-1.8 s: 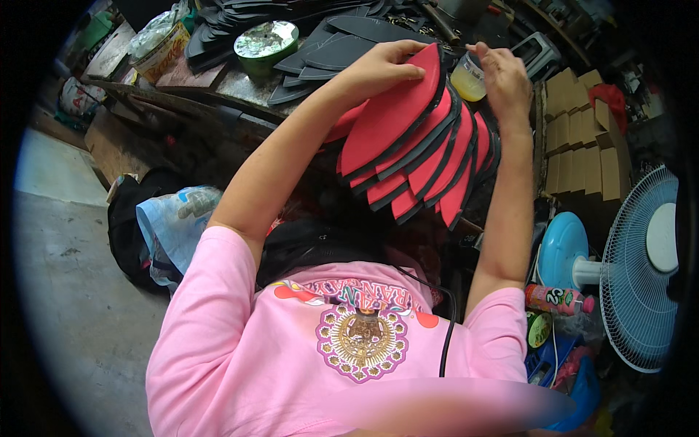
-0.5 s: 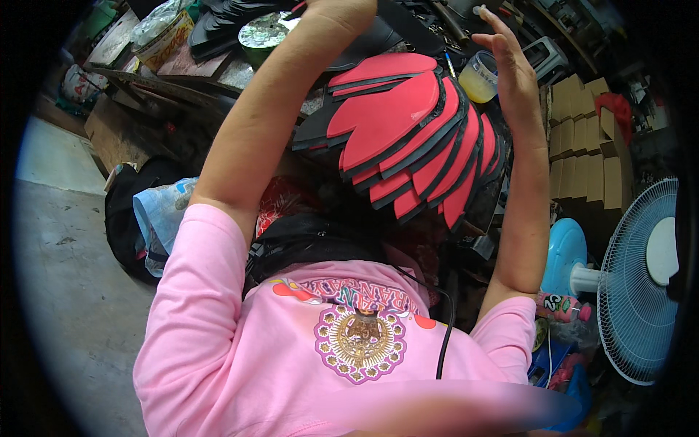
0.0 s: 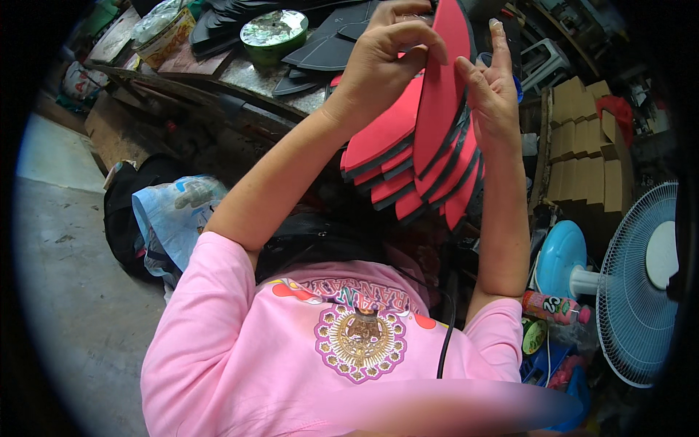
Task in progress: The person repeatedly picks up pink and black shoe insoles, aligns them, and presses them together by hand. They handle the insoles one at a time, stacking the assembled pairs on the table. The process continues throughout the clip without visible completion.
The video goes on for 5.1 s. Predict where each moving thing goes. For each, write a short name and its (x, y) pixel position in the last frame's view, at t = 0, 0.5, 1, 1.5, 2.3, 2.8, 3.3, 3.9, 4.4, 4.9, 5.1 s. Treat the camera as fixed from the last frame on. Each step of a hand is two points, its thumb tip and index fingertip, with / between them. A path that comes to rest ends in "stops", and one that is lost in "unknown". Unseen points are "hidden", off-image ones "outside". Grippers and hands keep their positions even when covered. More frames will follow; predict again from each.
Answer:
pink insole with black edge: (442, 87) (410, 100) (385, 127) (380, 131) (378, 141) (387, 121) (386, 119) (386, 119) (386, 119) (385, 128) (386, 128)
pink insole with black edge: (386, 65) (386, 65) (386, 65) (386, 65) (386, 65) (386, 65) (386, 65) (398, 61) (399, 53) (379, 42) (371, 41)
left hand: (434, 63)/(447, 38) (427, 65)/(432, 49) (415, 91)/(434, 64) (408, 99)/(431, 71) (408, 111)/(429, 84) (415, 94)/(415, 56) (390, 78)/(385, 54) (388, 73)/(380, 52) (390, 59)/(382, 36) (371, 25)/(368, 23) (356, 22)/(352, 20)
right hand: (465, 58)/(495, 29) (439, 102)/(470, 44) (489, 106)/(462, 65) (488, 139)/(449, 74) (471, 137)/(451, 81) (503, 45)/(503, 52) (483, 63)/(485, 56) (542, 41)/(516, 54) (466, 90)/(458, 70) (409, 110)/(416, 67) (417, 111)/(427, 66)

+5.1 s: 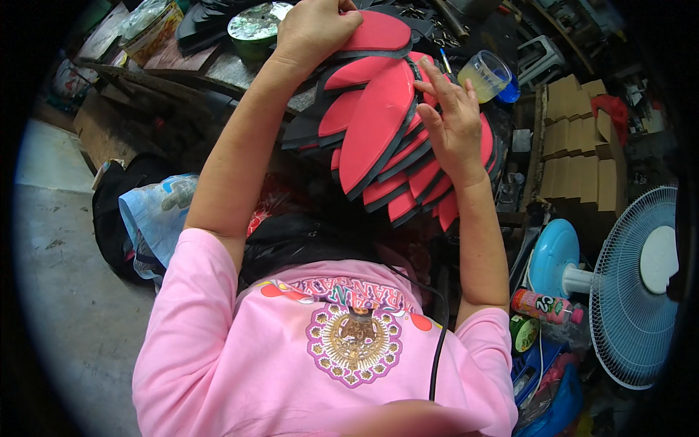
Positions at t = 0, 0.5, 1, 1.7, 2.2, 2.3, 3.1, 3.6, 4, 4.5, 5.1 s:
pink insole with black edge: (379, 127) (385, 70) stops
pink insole with black edge: (366, 35) (380, 54) (405, 119) (374, 166) (373, 170) (372, 171) (370, 155) (367, 185) (377, 126) stops
left hand: (349, 15)/(345, 13) (360, 26)/(357, 30) (395, 84)/(393, 74) (408, 131)/(420, 93) (394, 136)/(420, 95) (393, 138)/(421, 96) (397, 111)/(412, 79) (394, 163)/(420, 128) (404, 107)/(413, 66) (399, 57)/(401, 28) (352, 5)/(350, 4)
right hand: (412, 109)/(423, 62) (469, 86)/(516, 60) (467, 102)/(478, 66) (506, 142)/(472, 88) (495, 166)/(460, 88) (497, 169)/(454, 91) (401, 239)/(387, 155) (497, 168)/(463, 101) (520, 94)/(489, 73) (464, 65)/(480, 63) (512, 72)/(511, 69)

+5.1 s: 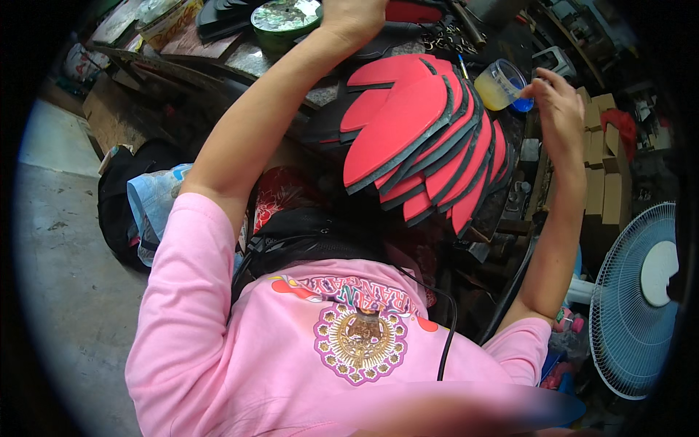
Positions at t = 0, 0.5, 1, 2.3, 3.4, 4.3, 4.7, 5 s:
pink insole with black edge: (406, 11) (461, 70) (423, 77) (417, 75) (411, 81) (399, 64) (396, 69) (410, 84)
left hand: (376, 5)/(373, 4) (420, 15)/outside (442, 102)/(446, 96) (418, 76)/(432, 77) (414, 103)/(417, 91) (380, 50)/(389, 42) (379, 60)/(393, 48) (394, 89)/(414, 71)
right hand: (529, 82)/(527, 80) (512, 86)/(529, 42) (482, 98)/(477, 66) (450, 211)/(429, 117) (498, 124)/(492, 91) (515, 129)/(514, 100) stops

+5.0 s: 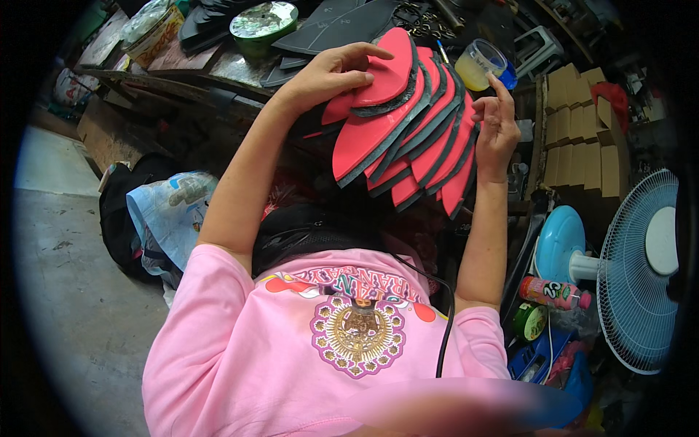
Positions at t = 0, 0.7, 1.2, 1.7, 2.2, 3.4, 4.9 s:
black insole: hidden hidden hidden hidden (360, 23) (426, 109) (390, 137)
left hand: (372, 79)/(390, 60) (353, 47)/(366, 38) (353, 47)/(366, 39) (354, 46)/(363, 24) (335, 45)/(332, 24) (400, 79)/(416, 62) (398, 94)/(415, 79)

